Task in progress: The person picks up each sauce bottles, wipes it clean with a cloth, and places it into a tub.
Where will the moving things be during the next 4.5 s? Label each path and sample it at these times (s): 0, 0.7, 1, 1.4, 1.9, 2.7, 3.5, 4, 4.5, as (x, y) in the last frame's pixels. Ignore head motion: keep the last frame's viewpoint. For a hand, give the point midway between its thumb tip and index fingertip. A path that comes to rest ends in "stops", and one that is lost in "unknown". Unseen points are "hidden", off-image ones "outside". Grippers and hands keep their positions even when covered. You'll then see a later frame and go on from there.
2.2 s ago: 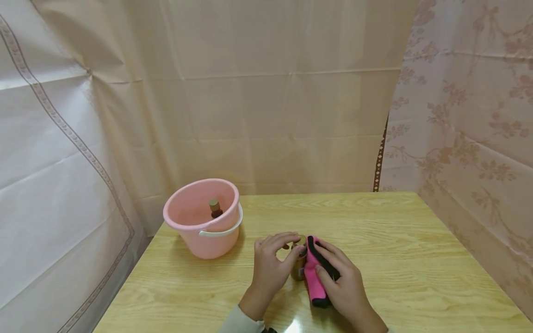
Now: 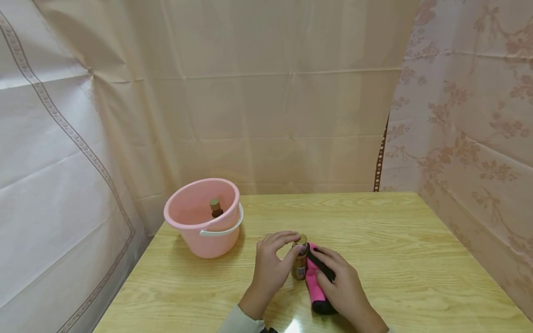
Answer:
pink and black cloth: (318, 278) (319, 269) (318, 269) (317, 272) (317, 273) (318, 281) (318, 281) (318, 273) (319, 267)

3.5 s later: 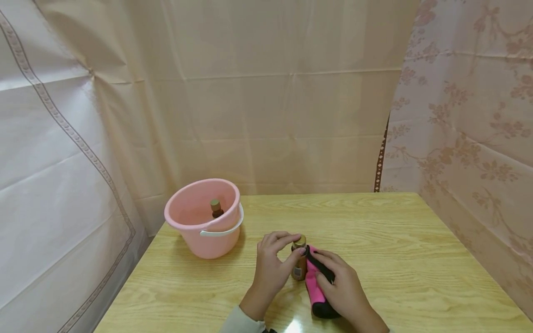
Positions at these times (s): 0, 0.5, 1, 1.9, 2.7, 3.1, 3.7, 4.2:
pink and black cloth: (318, 281) (318, 274) (319, 267) (317, 271) (318, 279) stops

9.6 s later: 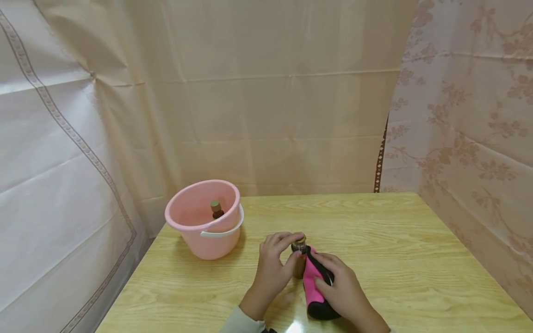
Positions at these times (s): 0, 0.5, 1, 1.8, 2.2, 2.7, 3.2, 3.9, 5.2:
pink and black cloth: (316, 282) (316, 278) (317, 271) (316, 276) (315, 283) (315, 284) (313, 285) (314, 275) (317, 274)
right hand: (313, 264) (314, 261) (317, 256) (313, 260) (312, 265) (312, 265) (304, 272) (313, 266) (308, 269)

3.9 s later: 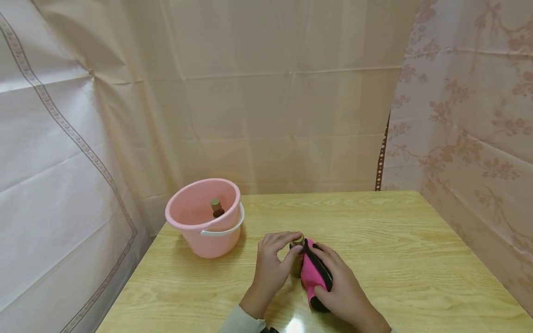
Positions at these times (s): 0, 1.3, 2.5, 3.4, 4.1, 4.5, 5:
pink and black cloth: (315, 274) (317, 273) (317, 260) (315, 272) (316, 274) (316, 271) (319, 263)

